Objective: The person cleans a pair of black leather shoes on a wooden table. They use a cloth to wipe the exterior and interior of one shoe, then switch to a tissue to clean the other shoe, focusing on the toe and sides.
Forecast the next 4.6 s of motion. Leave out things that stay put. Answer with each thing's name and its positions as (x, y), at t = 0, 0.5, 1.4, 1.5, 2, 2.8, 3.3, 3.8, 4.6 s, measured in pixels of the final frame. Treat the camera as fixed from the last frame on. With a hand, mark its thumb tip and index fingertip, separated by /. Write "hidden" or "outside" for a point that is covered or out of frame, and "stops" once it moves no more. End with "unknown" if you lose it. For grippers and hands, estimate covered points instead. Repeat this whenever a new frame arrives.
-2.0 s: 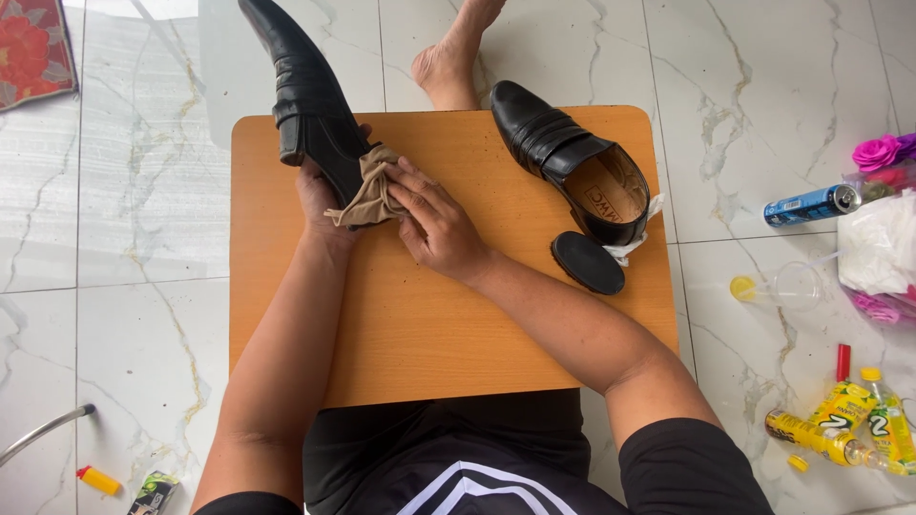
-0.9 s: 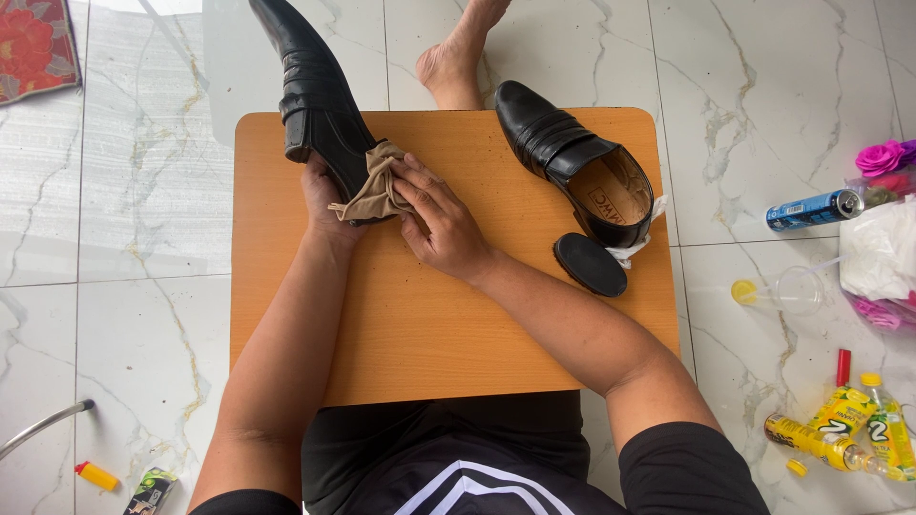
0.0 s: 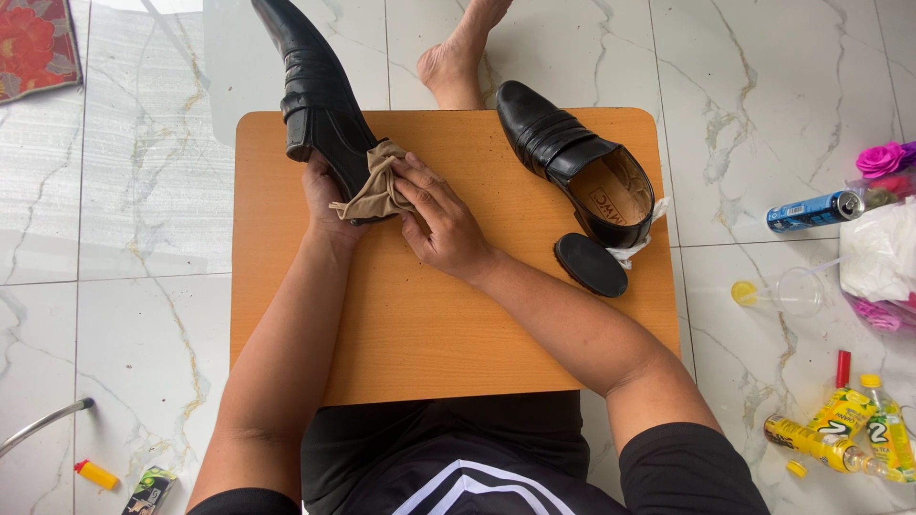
left hand: (335, 146)/(354, 145) (327, 146)/(353, 138) (330, 143)/(357, 135) (331, 143)/(359, 135) (329, 142)/(357, 137) (316, 147)/(350, 140) (319, 147)/(353, 141) (320, 146)/(353, 138) (330, 143)/(357, 137)

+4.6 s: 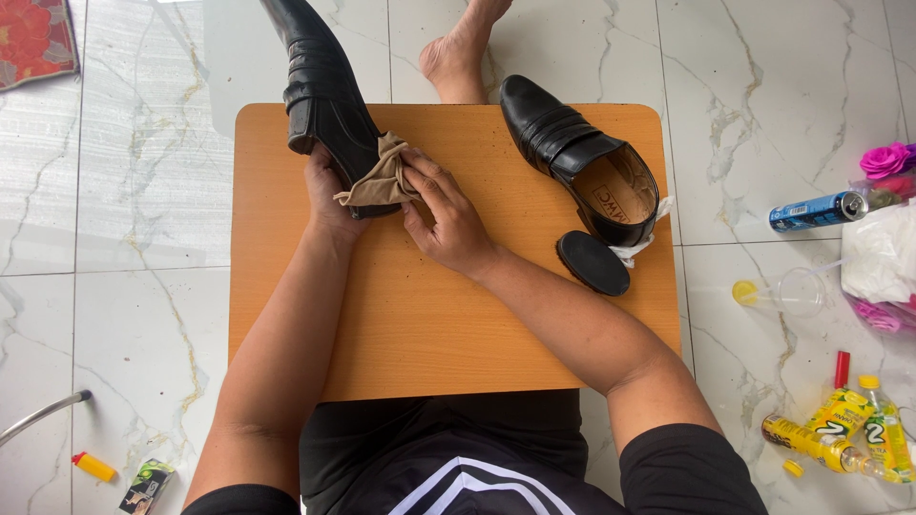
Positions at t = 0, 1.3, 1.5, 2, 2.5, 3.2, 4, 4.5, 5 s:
black leather shoe: (325, 94) (362, 119) (373, 129) (388, 156) (392, 189) (361, 130) (401, 144) (399, 152) (402, 152)
beige cloth: (381, 176) (376, 208) (396, 187) (449, 164) (499, 133) (451, 153) (474, 108) (447, 162) (448, 163)
left hand: (328, 139)/(355, 133) (353, 157)/(374, 139) (362, 179)/(381, 155) (341, 195)/(362, 158) (348, 200)/(384, 146) (322, 142)/(343, 106) (367, 178)/(379, 101) (368, 184)/(381, 114) (372, 181)/(380, 113)
right hand: (403, 200)/(395, 166) (401, 220)/(392, 179) (417, 191)/(411, 152) (449, 164)/(446, 172) (491, 157)/(489, 148) (403, 187)/(437, 139) (456, 140)/(453, 113) (454, 149)/(448, 134) (454, 150)/(449, 137)

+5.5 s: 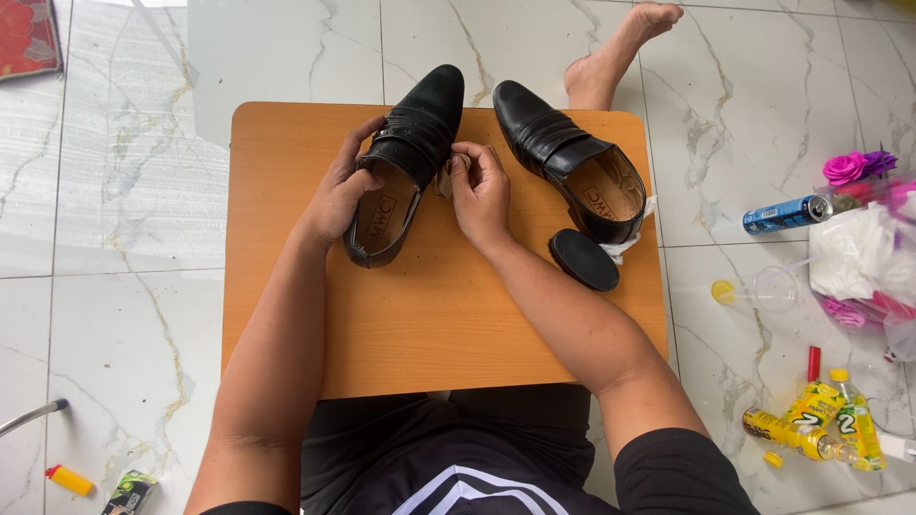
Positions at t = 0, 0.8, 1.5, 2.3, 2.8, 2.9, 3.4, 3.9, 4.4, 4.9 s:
beige cloth: (448, 173) (448, 175) (449, 174) (448, 176) (449, 175) (449, 175) (448, 175) (448, 175) (448, 149) (425, 130)
left hand: (380, 184)/(387, 119) (379, 184)/(385, 122) (382, 184)/(387, 120) (380, 184)/(385, 121) (380, 184)/(385, 120) (382, 185)/(387, 121) (381, 185)/(386, 121) (380, 185)/(385, 121) (381, 187)/(388, 121) (354, 167)/(374, 123)
right hand: (455, 159)/(450, 149) (452, 161)/(448, 149) (451, 162)/(447, 149) (451, 162)/(448, 153) (449, 165)/(447, 155) (449, 165)/(446, 155) (449, 165)/(447, 155) (451, 165)/(448, 156) (455, 175)/(443, 152) (429, 188)/(412, 158)

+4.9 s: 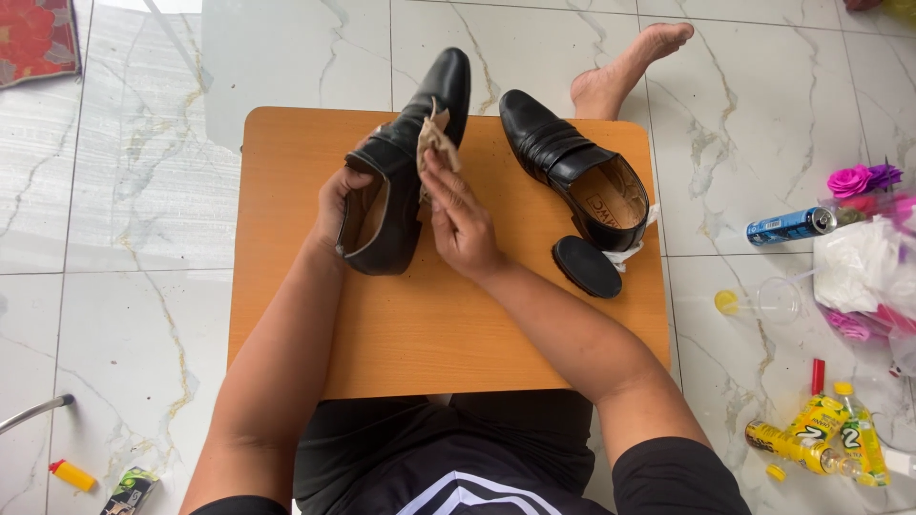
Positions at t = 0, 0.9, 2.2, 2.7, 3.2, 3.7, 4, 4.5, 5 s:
black leather shoe: (402, 164) (419, 185) (426, 192) (404, 164) (366, 122) (366, 126) stops
beige cloth: (434, 142) (487, 119) (514, 133) (447, 168) (402, 175) (405, 169) (407, 169) (409, 170) (413, 175)
left hand: (364, 176)/(384, 135) (386, 194)/(417, 190) (385, 195)/(423, 155) (368, 183)/(388, 122) (330, 149)/(342, 144) (332, 149)/(347, 141) (333, 149)/(348, 140) (340, 145)/(351, 139) (340, 144)/(354, 138)
right hand: (436, 197)/(421, 168) (466, 173)/(463, 134) (504, 153)/(512, 124) (432, 181)/(436, 169) (404, 206)/(398, 185) (412, 204)/(401, 182) (412, 202)/(401, 182) stops

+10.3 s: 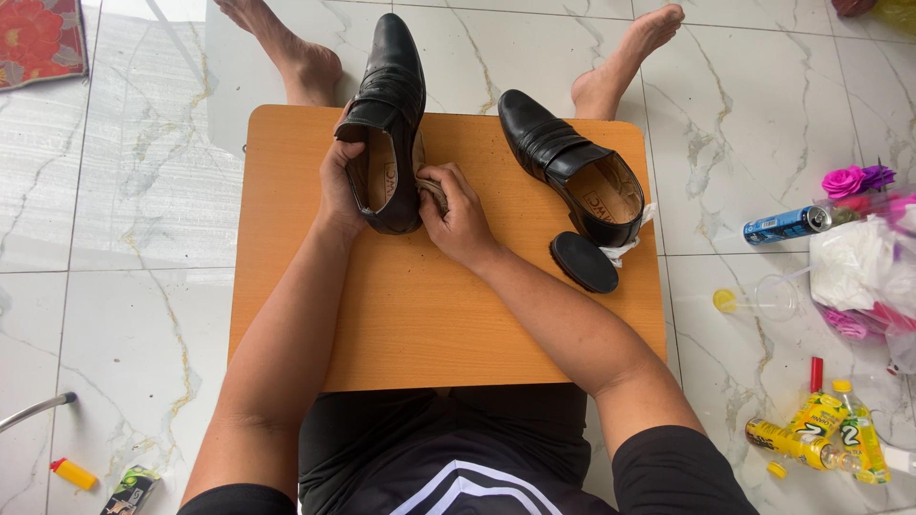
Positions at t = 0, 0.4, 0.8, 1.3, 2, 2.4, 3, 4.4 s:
beige cloth: (425, 176) (425, 176) (424, 176) (424, 176) (424, 176) (425, 176) (419, 176) (410, 138)
left hand: (350, 124)/(364, 123) (349, 126)/(363, 122) (350, 126)/(361, 120) (351, 129)/(359, 119) (349, 129)/(358, 119) (349, 129)/(361, 122) (354, 133)/(365, 129) (358, 147)/(359, 151)
right hand: (425, 192)/(418, 175) (424, 191)/(417, 175) (424, 191)/(417, 175) (425, 190)/(416, 175) (423, 191)/(417, 176) (423, 192)/(416, 175) (420, 199)/(409, 187) (407, 200)/(398, 170)

